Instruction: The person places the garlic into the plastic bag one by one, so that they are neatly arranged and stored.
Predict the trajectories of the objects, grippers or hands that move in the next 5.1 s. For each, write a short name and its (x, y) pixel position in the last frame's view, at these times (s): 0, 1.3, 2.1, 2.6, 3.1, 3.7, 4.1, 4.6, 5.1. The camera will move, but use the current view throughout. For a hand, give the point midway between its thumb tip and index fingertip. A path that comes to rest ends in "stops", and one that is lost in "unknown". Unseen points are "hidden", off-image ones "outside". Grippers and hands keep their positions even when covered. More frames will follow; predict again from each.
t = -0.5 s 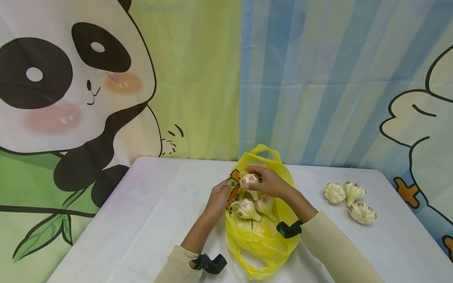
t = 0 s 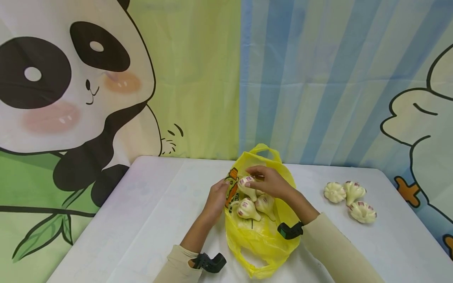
purple-streaked garlic bulb: (362, 212) (362, 212) (362, 212) (362, 212) (362, 212) (362, 212) (365, 210) (369, 209) (377, 203)
right hand: (245, 178) (282, 168) (321, 178) (343, 184) (370, 192) (370, 199) (366, 207) (373, 206) (379, 200)

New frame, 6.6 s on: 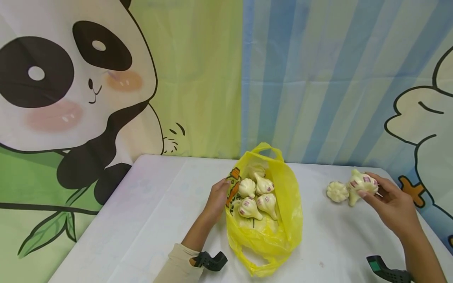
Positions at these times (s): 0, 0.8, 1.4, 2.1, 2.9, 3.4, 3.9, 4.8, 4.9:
purple-streaked garlic bulb: (364, 184) (323, 176) (301, 172) (291, 169) (274, 169) (269, 172) (268, 173) (266, 186) (266, 186)
right hand: (362, 182) (322, 176) (301, 171) (288, 168) (271, 168) (265, 169) (265, 170) (261, 184) (261, 185)

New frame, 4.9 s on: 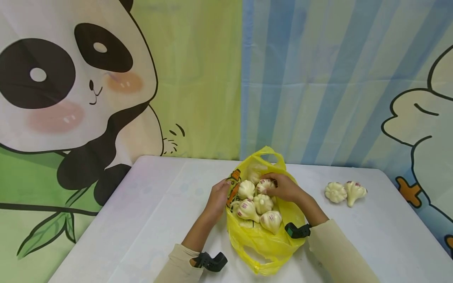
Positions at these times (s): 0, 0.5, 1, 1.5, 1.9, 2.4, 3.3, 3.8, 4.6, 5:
white garlic bulb: (336, 193) (336, 193) (336, 193) (336, 193) (336, 193) (336, 193) (330, 191) (330, 191) (327, 190) (325, 188)
right hand: (261, 185) (263, 178) (277, 167) (296, 162) (320, 161) (336, 171) (329, 180) (327, 184) (326, 182) (326, 180)

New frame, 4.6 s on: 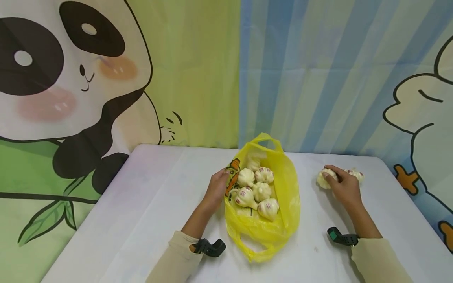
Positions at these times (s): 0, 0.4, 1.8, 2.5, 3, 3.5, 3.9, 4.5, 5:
white garlic bulb: (326, 178) (325, 177) (314, 159) (296, 154) (283, 159) (274, 162) (268, 159) (261, 169) (257, 172)
right hand: (325, 170) (325, 168) (313, 151) (295, 146) (282, 151) (270, 155) (264, 153) (254, 162) (250, 165)

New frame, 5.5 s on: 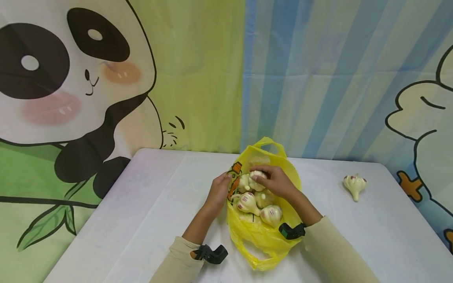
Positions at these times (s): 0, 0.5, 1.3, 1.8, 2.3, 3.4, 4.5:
right hand: (251, 174) (252, 173) (253, 173) (264, 169) (304, 162) (363, 173) (358, 183)

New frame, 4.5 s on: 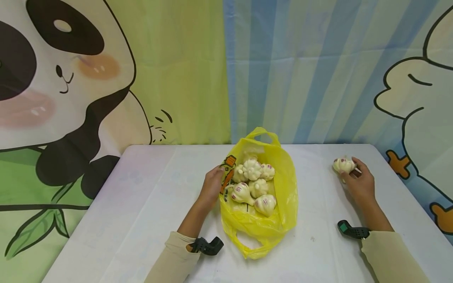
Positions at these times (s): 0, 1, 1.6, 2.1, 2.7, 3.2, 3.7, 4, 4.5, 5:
purple-streaked garlic bulb: (344, 166) (338, 160) (323, 154) (316, 155) (305, 149) (292, 145) (274, 151) (268, 156) (261, 155) (263, 152)
right hand: (348, 165) (342, 159) (326, 153) (319, 153) (308, 148) (294, 144) (274, 150) (269, 154) (263, 153) (264, 149)

